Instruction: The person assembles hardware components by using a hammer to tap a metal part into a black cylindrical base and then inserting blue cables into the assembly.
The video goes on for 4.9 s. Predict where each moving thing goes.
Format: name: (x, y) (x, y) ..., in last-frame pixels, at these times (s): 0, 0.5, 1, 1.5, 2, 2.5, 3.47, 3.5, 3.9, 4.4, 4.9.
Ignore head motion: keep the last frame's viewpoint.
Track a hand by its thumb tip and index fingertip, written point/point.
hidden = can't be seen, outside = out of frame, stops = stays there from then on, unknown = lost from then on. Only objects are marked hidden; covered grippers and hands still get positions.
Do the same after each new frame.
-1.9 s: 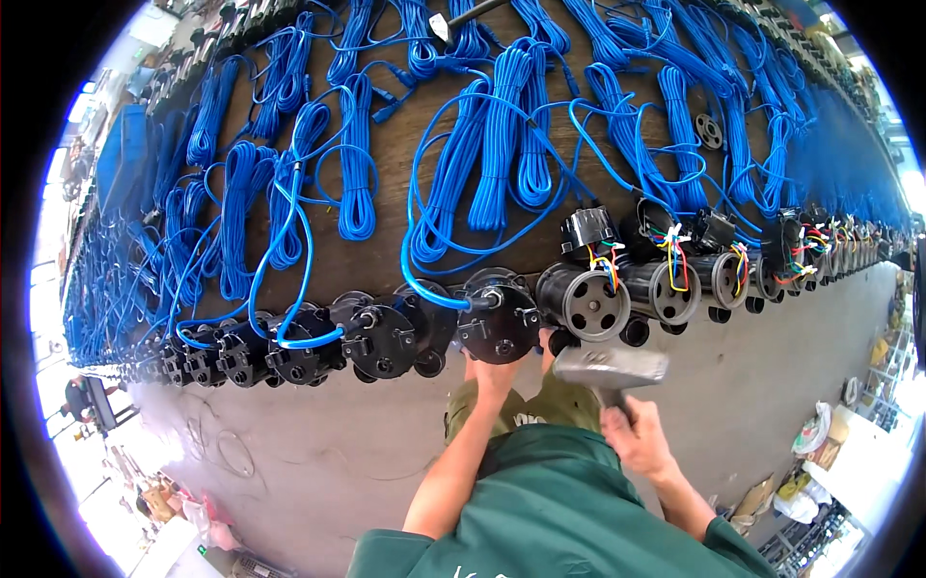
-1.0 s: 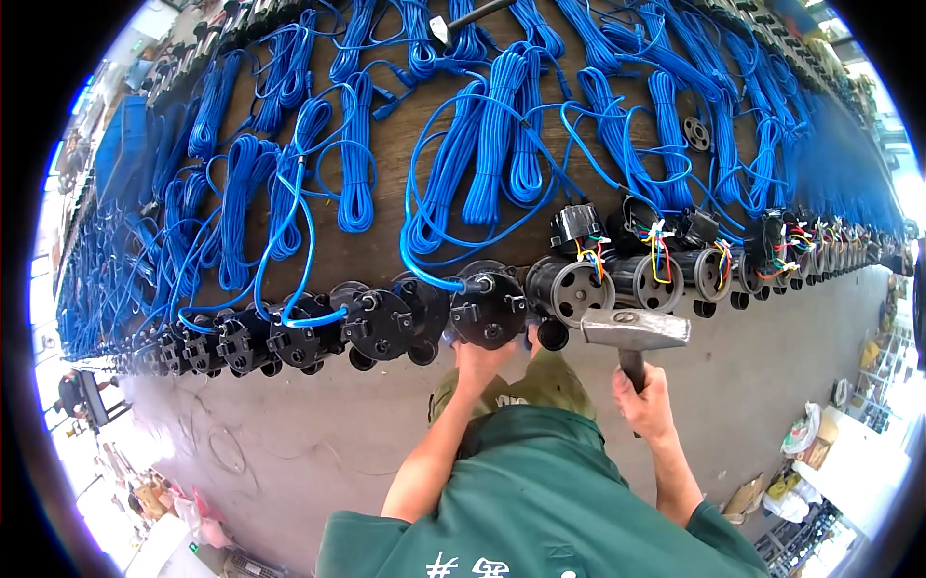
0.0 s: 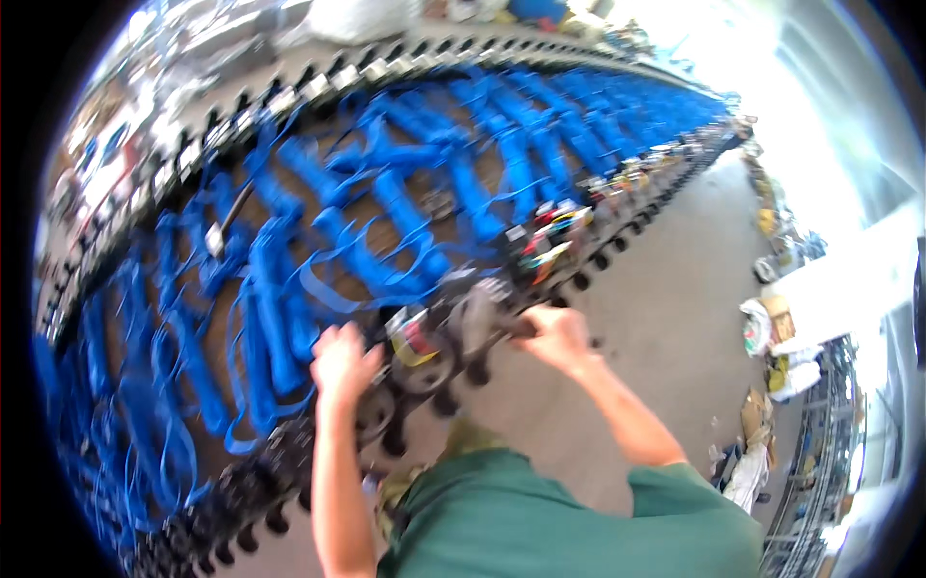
steel hammer with dark handle: (495, 321) (466, 322) (481, 302) (481, 302) (481, 302) (481, 302) (481, 302) (481, 302) (481, 302) (486, 314) (503, 373)
black pump cap with blue cable: (356, 351) (298, 346) (333, 337) (337, 334) (339, 346) (362, 366) (364, 411) (365, 412) (347, 413) (358, 417) (361, 419)
left hand: (372, 358)/(352, 339) (298, 355)/(288, 343) (334, 377)/(314, 339) (360, 364)/(361, 372) (376, 370)/(355, 357) (375, 396)/(339, 379) (404, 427)/(336, 425) (405, 426)/(335, 423) (370, 411)/(325, 393) (360, 418)/(339, 392) (363, 422)/(343, 390)
right hand: (507, 344)/(523, 326) (490, 333)/(498, 313) (355, 295)/(342, 328) (325, 297)/(303, 316) (338, 313)/(314, 309) (339, 328)/(330, 343) (345, 390)/(335, 404) (347, 393)/(335, 407) (333, 403)/(313, 407) (523, 327)/(500, 299) (483, 396)/(495, 404)

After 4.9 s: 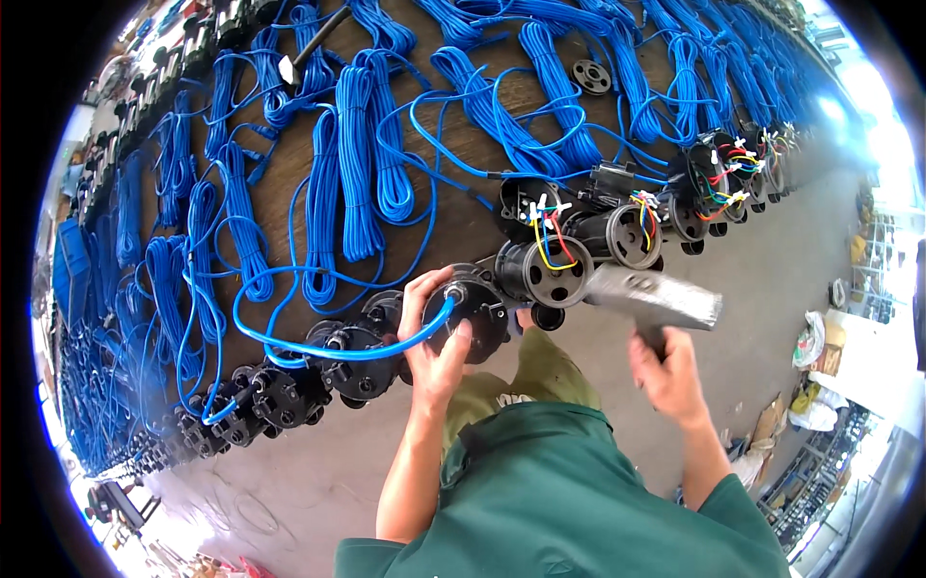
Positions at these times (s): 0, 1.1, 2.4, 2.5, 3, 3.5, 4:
steel hammer with dark handle: (651, 315) (615, 343) (572, 361) (488, 322) (604, 288) (603, 330) (581, 382)
black pump cap with blue cable: (464, 318) (480, 304) (473, 305) (468, 304) (464, 306) (473, 311) (475, 310)
left hand: (470, 329)/(449, 273) (516, 334)/(449, 264) (508, 330)/(451, 268) (510, 327)/(447, 265) (504, 318)/(431, 278) (495, 330)/(480, 327) (503, 342)/(483, 324)
right hand: (626, 338)/(632, 349) (570, 415)/(571, 392) (515, 400)/(532, 373) (504, 373)/(526, 359) (601, 335)/(607, 350) (602, 356)/(599, 374) (573, 393)/(578, 380)

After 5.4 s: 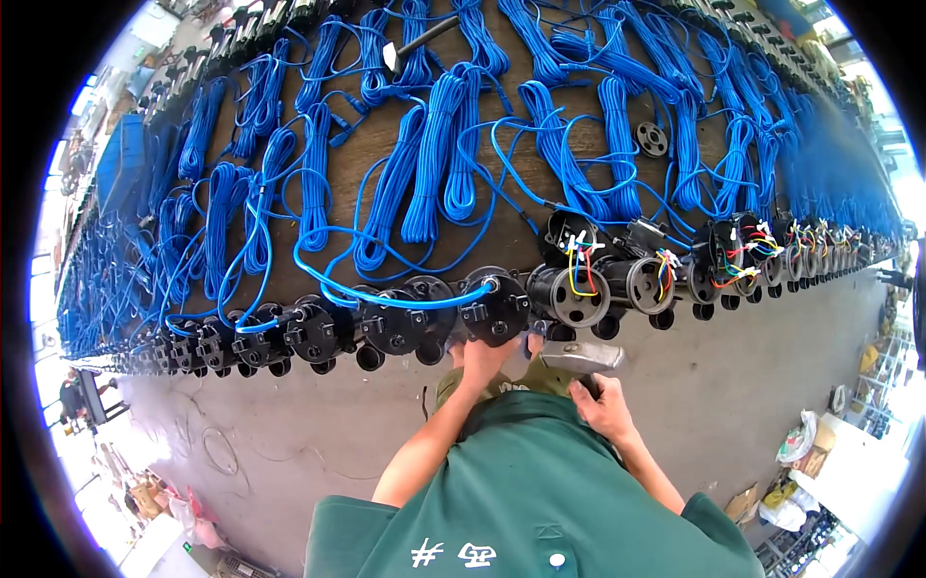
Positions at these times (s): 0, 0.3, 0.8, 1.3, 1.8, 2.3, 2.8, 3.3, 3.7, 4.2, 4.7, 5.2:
steel hammer with dark handle: (583, 368) (580, 356) (593, 342) (585, 338) (639, 317) (607, 352) (593, 354) (650, 345) (670, 293) stops
black pump cap with blue cable: (570, 237) (570, 237) (570, 237) (570, 237) (570, 237) (570, 237) (570, 237) (570, 237) (564, 235) (554, 206) (601, 226) (593, 255)
left hand: (514, 339)/(503, 333) (513, 344)/(505, 335) (519, 349)/(510, 340) (522, 346)/(516, 339) (517, 341)/(512, 319) (517, 357)/(509, 331) (516, 351)/(506, 318) (518, 386)/(504, 378) (546, 219)/(531, 212) (524, 221)/(520, 193) (596, 262)/(580, 257) (587, 287)/(559, 262)
right hand: (570, 383)/(577, 394) (570, 370)/(572, 385) (585, 358)/(586, 373) (585, 349)/(581, 367) (619, 338)/(609, 359) (599, 362)/(600, 383) (585, 366)/(590, 384) (633, 356)/(645, 360) (671, 313)/(681, 288) (661, 284)/(646, 276) (605, 190)/(581, 196) (598, 199)/(589, 211)

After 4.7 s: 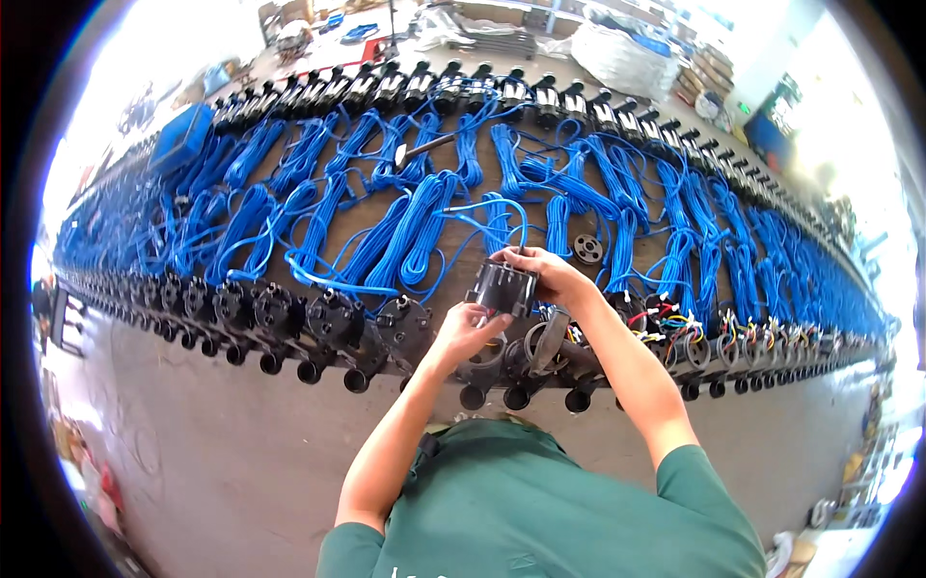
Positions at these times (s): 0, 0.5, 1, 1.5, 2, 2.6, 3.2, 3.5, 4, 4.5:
steel hammer with dark handle: (564, 347) (564, 347) (564, 347) (564, 347) (564, 347) (567, 361) (571, 381) (573, 381) (549, 345) (542, 340)
black pump cap with blue cable: (505, 288) (507, 320) (511, 332) (499, 333) (481, 329) (477, 354) (475, 358) (479, 357) (495, 348) (502, 337)
left hand: (500, 320)/(491, 319) (496, 350)/(475, 322) (498, 366)/(481, 339) (479, 379)/(462, 348) (486, 327)/(472, 305) (480, 342)/(473, 320) (480, 348)/(473, 322) (484, 348)/(475, 323) (506, 371)/(478, 315) (509, 360)/(483, 310)
right hand: (506, 254)/(492, 263) (512, 274)/(505, 284) (513, 286)/(506, 296) (501, 290)/(494, 299) (478, 302)/(473, 299) (587, 379)/(591, 358) (560, 398)/(564, 405) (551, 397)/(551, 378) (518, 362)/(527, 360) (542, 359)/(556, 375)

